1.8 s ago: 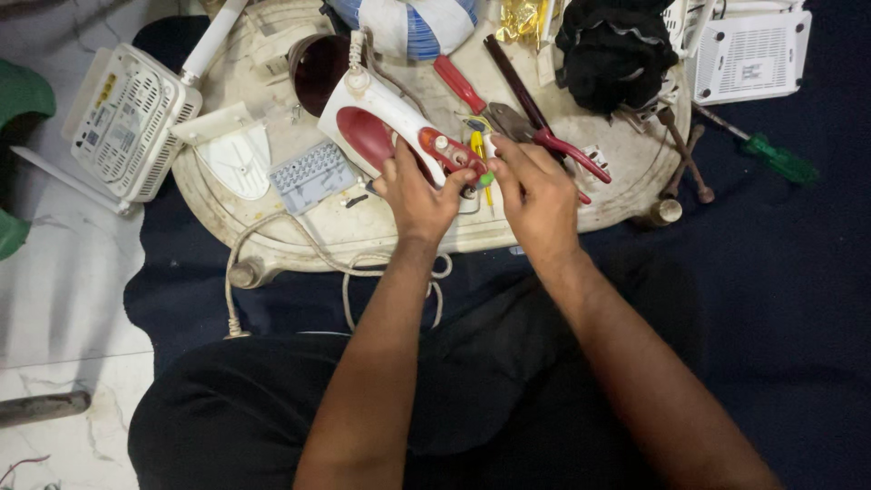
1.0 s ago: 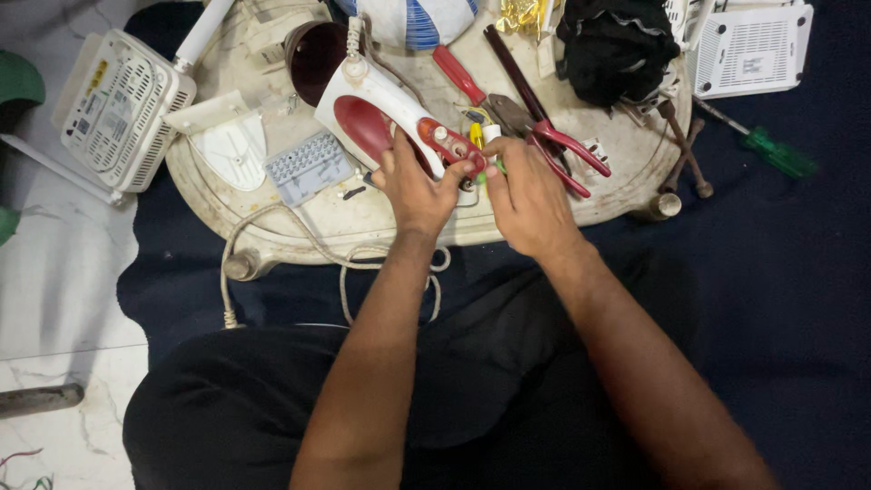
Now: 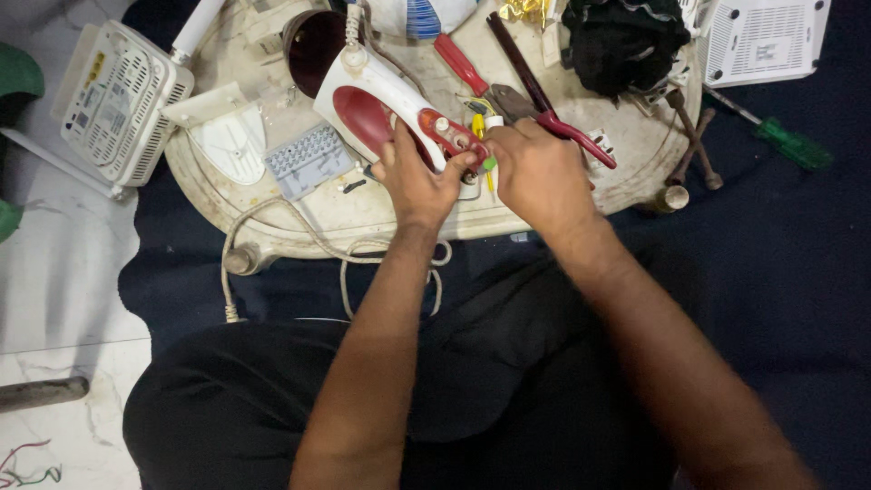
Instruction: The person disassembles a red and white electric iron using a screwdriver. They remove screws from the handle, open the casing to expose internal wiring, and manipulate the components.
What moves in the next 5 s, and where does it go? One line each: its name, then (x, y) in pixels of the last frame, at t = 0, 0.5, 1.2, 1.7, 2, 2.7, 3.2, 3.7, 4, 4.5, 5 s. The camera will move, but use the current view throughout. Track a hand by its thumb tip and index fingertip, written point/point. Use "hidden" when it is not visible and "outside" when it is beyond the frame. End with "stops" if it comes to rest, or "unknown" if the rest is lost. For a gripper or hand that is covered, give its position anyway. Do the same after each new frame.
right hand: (495, 144)/(494, 146) (481, 162)/(494, 157) (490, 166)/(507, 148) (482, 170)/(498, 175) (496, 169)/(506, 150) (485, 171)/(509, 176) (498, 177)/(496, 166) (475, 160)/(496, 159) (500, 177)/(480, 153) (504, 184)/(507, 180) (517, 175)/(501, 157)

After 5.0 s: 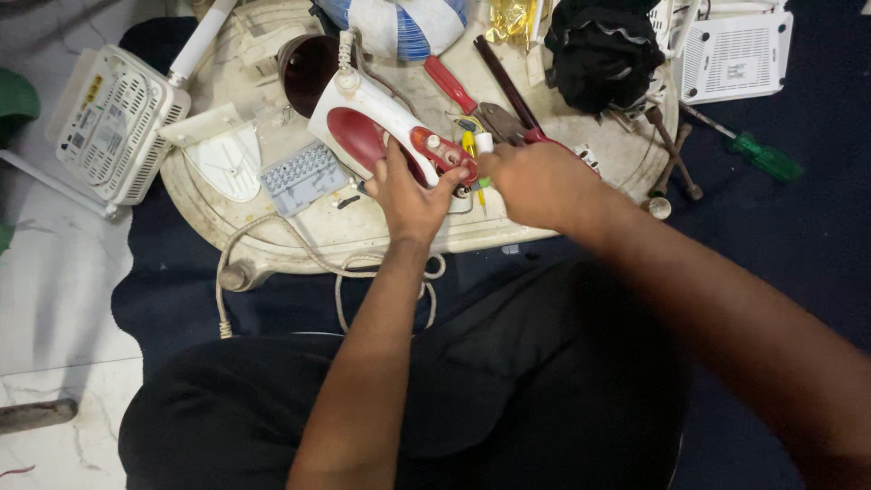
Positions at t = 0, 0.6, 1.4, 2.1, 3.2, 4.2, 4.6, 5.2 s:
right hand: (508, 187)/(492, 170) (500, 199)/(502, 191) (495, 182)/(490, 174) (497, 183)/(488, 153) (489, 183)/(484, 168) (470, 170)/(508, 179) (499, 197)/(499, 189) (481, 184)/(497, 183)

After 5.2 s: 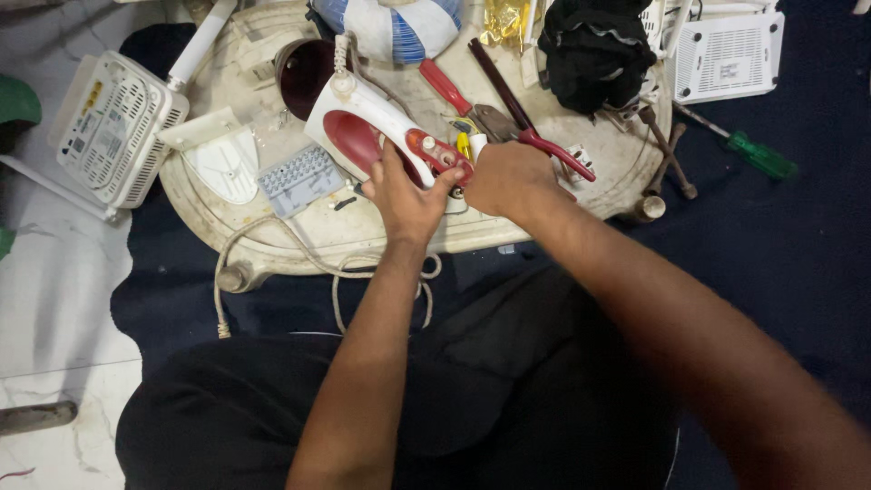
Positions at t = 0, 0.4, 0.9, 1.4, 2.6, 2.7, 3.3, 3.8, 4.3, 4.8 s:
right hand: (477, 186)/(493, 184) (481, 185)/(471, 151) (485, 190)/(484, 174) (469, 180)/(504, 177) (477, 184)/(494, 183) (467, 174)/(502, 176) (496, 193)/(489, 181) (478, 190)/(495, 187) (465, 185)/(481, 162) (491, 203)/(495, 198)

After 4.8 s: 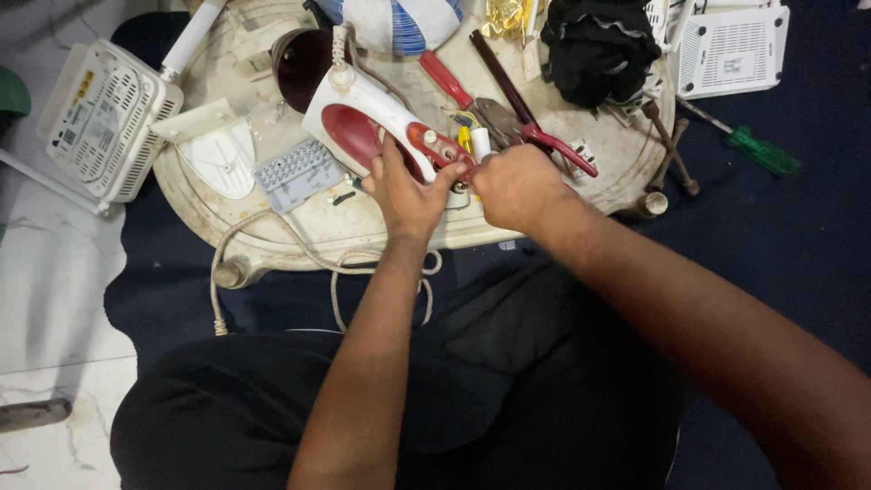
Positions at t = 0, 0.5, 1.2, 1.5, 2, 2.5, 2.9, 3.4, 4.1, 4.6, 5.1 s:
screwdriver with light green and grey handle: hidden (485, 177) (510, 153) (488, 165) (478, 171) (478, 177) (478, 177) (478, 177) (475, 174) (481, 175) (488, 174)
left hand: (468, 168)/(388, 125) (467, 169)/(391, 127) (459, 167)/(377, 138) (452, 168)/(377, 134) (453, 170)/(377, 133) (456, 172)/(378, 138) (451, 171)/(375, 134) (438, 184)/(383, 145) (454, 188)/(385, 144) (459, 183)/(386, 138) (441, 189)/(384, 144)
right hand: (493, 198)/(497, 193) (476, 181)/(505, 187) (500, 158)/(505, 153) (466, 182)/(469, 170) (457, 188)/(463, 180) (457, 193)/(476, 162) (453, 194)/(474, 171) (453, 197)/(461, 188) (459, 189)/(463, 163) (456, 185)/(464, 167) (454, 182)/(458, 171)

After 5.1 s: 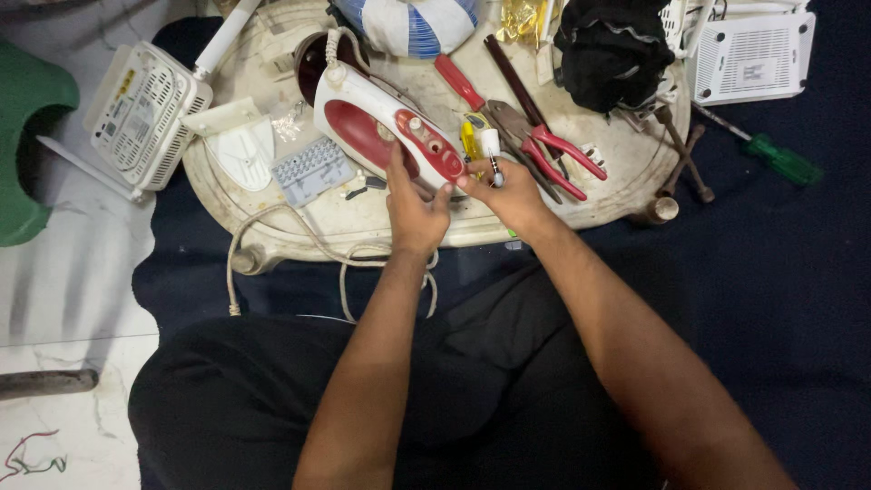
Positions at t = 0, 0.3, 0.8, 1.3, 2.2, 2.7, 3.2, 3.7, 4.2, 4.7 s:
red and white electric iron: (388, 122) (385, 123) (387, 124) (389, 124) (392, 129) (390, 129) (391, 134) stops
screwdriver with light green and grey handle: (497, 177) (498, 182) (497, 180) (496, 176) (483, 182) (491, 175) (475, 169) (476, 172) (484, 174) (489, 171)
left hand: (449, 191)/(394, 146) (447, 189)/(391, 141) (453, 189)/(395, 142) (453, 185)/(398, 139) (429, 166)/(389, 135) (437, 167)/(395, 133) (415, 155)/(408, 137) stops
right hand: (462, 185)/(468, 174) (463, 184)/(466, 184) (461, 182)/(467, 179) (464, 178)/(473, 160) (456, 192)/(472, 162) (452, 193)/(474, 172) (440, 178)/(458, 149) (442, 191)/(459, 144) (440, 186)/(460, 145) (446, 192)/(474, 151)

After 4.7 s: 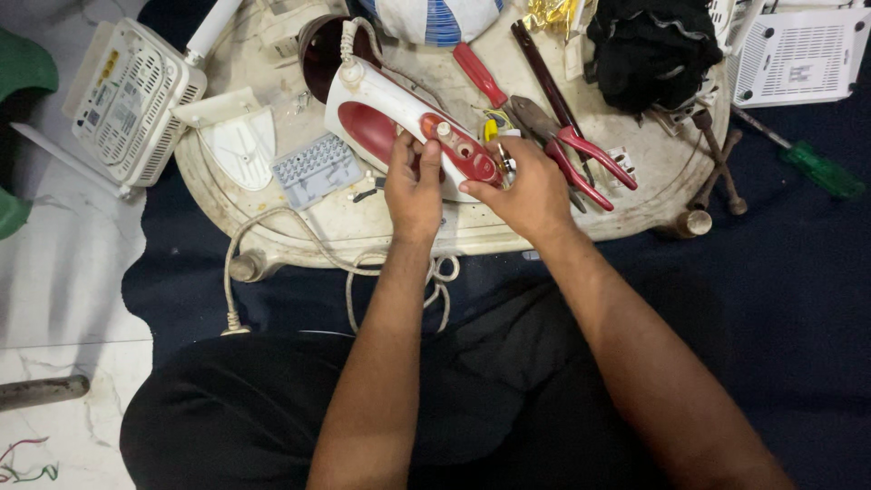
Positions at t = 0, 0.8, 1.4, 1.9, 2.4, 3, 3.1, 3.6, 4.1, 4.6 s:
red and white electric iron: (406, 125) (408, 124) (408, 122) (414, 126) (433, 126) stops
left hand: (433, 143)/(427, 126) (468, 158)/(424, 126) (466, 157)/(420, 127) (445, 148)/(431, 130) (458, 155)/(445, 132) (480, 166)/(448, 128) (479, 167)/(445, 130) (478, 174)/(443, 127) (473, 180)/(446, 132) (479, 176)/(449, 122)
right hand: (462, 187)/(493, 144) (475, 191)/(497, 168) (475, 188)/(499, 166) (471, 170)/(490, 136) (479, 163)/(483, 140) (482, 167)/(484, 134) (480, 165)/(480, 130) (474, 152)/(472, 130) (469, 154)/(483, 135) (471, 155)/(472, 137)

